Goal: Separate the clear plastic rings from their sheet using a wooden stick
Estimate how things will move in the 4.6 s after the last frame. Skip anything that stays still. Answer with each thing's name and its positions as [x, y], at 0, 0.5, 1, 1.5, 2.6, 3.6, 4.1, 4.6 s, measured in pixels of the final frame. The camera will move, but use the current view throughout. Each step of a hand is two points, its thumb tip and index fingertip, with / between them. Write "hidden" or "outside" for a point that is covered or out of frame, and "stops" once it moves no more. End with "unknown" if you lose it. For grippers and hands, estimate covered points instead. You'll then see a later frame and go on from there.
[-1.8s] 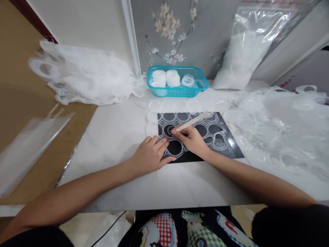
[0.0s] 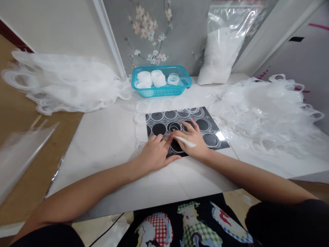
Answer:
flat pale wooden stick: [184, 141] [219, 103] [223, 72] [203, 120] [225, 116] [262, 76] [215, 104] [250, 127]
bunch of clear plastic rings: [175, 128] [202, 114] [205, 88] [189, 124] [206, 121] [236, 92] [192, 122] [226, 137]
left hand: [181, 157]/[172, 138] [188, 147]/[178, 133] [188, 141]/[181, 129] [191, 148]/[185, 133] [206, 144]/[198, 128] [206, 146]/[200, 131] [190, 124]/[189, 123] [152, 161]/[149, 157]
right hand: [175, 134]/[170, 135] [197, 111]/[194, 117] [200, 85]/[196, 87] [188, 125]/[186, 127] [205, 121]/[202, 127] [231, 86]/[227, 88] [202, 106]/[196, 110] [227, 139]/[221, 143]

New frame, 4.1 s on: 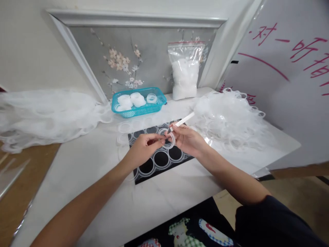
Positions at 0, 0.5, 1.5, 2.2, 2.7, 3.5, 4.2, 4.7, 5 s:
flat pale wooden stick: [182, 121] [214, 136] [199, 128] [151, 155] [164, 184] [169, 153] [180, 110] [181, 149] [181, 151]
bunch of clear plastic rings: [168, 139] [199, 147] [190, 143] [146, 170] [147, 169] [160, 163] [168, 119] [164, 161] [164, 161]
left hand: [166, 141]/[167, 139] [138, 184]/[135, 181] [138, 190]/[138, 184] [145, 202]/[142, 192] [146, 204]/[144, 190] [160, 197]/[155, 181] [158, 201]/[156, 188] [167, 192]/[163, 177] [169, 190]/[164, 176]
right hand: [172, 125]/[169, 128] [200, 149]/[197, 152] [181, 148]/[179, 148] [140, 177]/[140, 178] [144, 174]/[139, 178] [155, 170]/[154, 171] [163, 123]/[158, 124] [167, 164]/[166, 166] [167, 166]/[166, 167]

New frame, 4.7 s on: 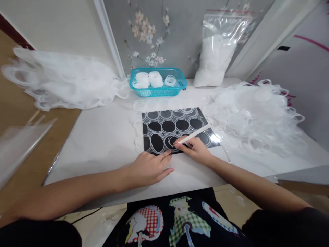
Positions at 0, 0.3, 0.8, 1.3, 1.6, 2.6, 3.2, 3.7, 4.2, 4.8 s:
flat pale wooden stick: [193, 134] [193, 136] [194, 138] [192, 128] [218, 127] [227, 127] [205, 135] [203, 137] [201, 158] [231, 129]
bunch of clear plastic rings: [174, 142] [173, 142] [174, 142] [184, 125] [198, 134] [223, 130] [199, 140] [197, 139] [192, 142] [221, 138]
left hand: [171, 170]/[169, 157] [173, 169]/[170, 156] [174, 168]/[171, 156] [173, 171]/[171, 160] [180, 168]/[177, 156] [187, 165]/[184, 152] [188, 165]/[185, 152] [186, 165]/[184, 153] [186, 165]/[186, 152] [189, 148]/[187, 142]
right hand: [176, 145]/[174, 147] [176, 147]/[174, 148] [177, 147]/[174, 147] [186, 125]/[180, 124] [196, 129]/[193, 130] [227, 118]/[217, 121] [190, 142]/[187, 142] [189, 143]/[187, 143] [193, 143]/[187, 141] [217, 131]/[212, 134]

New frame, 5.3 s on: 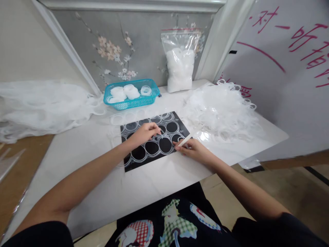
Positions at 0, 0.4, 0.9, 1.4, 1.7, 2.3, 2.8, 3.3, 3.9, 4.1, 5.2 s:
flat pale wooden stick: [184, 141] [185, 141] [187, 135] [220, 122] [195, 134] [197, 137] [206, 103] [171, 124] [166, 129] [164, 131] [167, 132]
bunch of clear plastic rings: [182, 143] [182, 142] [170, 148] [202, 135] [190, 142] [189, 144] [193, 114] [161, 142] [159, 144] stops
left hand: [159, 130]/[158, 133] [137, 121]/[138, 124] [155, 131]/[152, 140] [171, 151]/[172, 147] [180, 164]/[179, 150] [180, 164]/[178, 151] [175, 163]/[175, 151] [150, 145]/[151, 144] [152, 146]/[154, 147] [151, 146]/[154, 145] [148, 157]/[161, 154]
right hand: [176, 148]/[178, 153] [180, 144]/[187, 152] [182, 141]/[179, 145] [199, 125]/[190, 129] [182, 139]/[181, 143] [181, 144]/[179, 147] [189, 103]/[188, 107] [154, 133]/[154, 135] [153, 136]/[153, 137] [154, 136]/[153, 139] [158, 139]/[155, 141]

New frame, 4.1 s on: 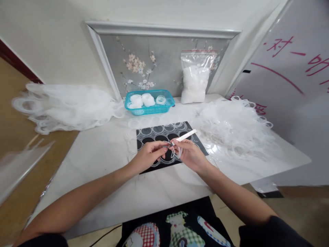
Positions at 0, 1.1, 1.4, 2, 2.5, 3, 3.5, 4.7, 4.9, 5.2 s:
flat pale wooden stick: [184, 137] [189, 137] [189, 140] [194, 139] [183, 136] [186, 142] [186, 142] [186, 142] [186, 142] hidden
bunch of clear plastic rings: [176, 150] [176, 151] [176, 153] [178, 155] [155, 149] [159, 156] [166, 155] [158, 137] [155, 122] [153, 99]
left hand: [169, 149]/[170, 149] [165, 160]/[176, 158] [177, 165]/[178, 161] [179, 171]/[175, 175] [158, 147]/[158, 154] [161, 153]/[160, 162] [165, 168]/[164, 179] [151, 160]/[152, 143] [147, 148]/[147, 130] [130, 107]/[129, 105]
right hand: [174, 141]/[172, 143] [179, 143]/[176, 144] [179, 144]/[176, 146] [186, 140]/[183, 143] [182, 135]/[177, 138] [172, 149]/[158, 158] [192, 135]/[158, 138] [155, 126]/[152, 126] [153, 109]/[145, 109] [149, 92]/[146, 92]

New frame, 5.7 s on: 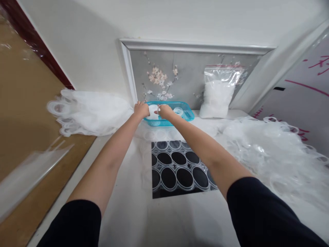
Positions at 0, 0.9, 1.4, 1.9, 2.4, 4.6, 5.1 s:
bunch of clear plastic rings: [168, 111] [158, 111] [157, 112] [162, 111] [158, 107] [151, 114] [151, 115]
left hand: [150, 115]/[148, 111] [148, 111]/[149, 111] [155, 119]/[152, 116] [152, 116]/[152, 114] [156, 107]/[156, 104] [131, 143]/[133, 142] [132, 142]/[133, 142]

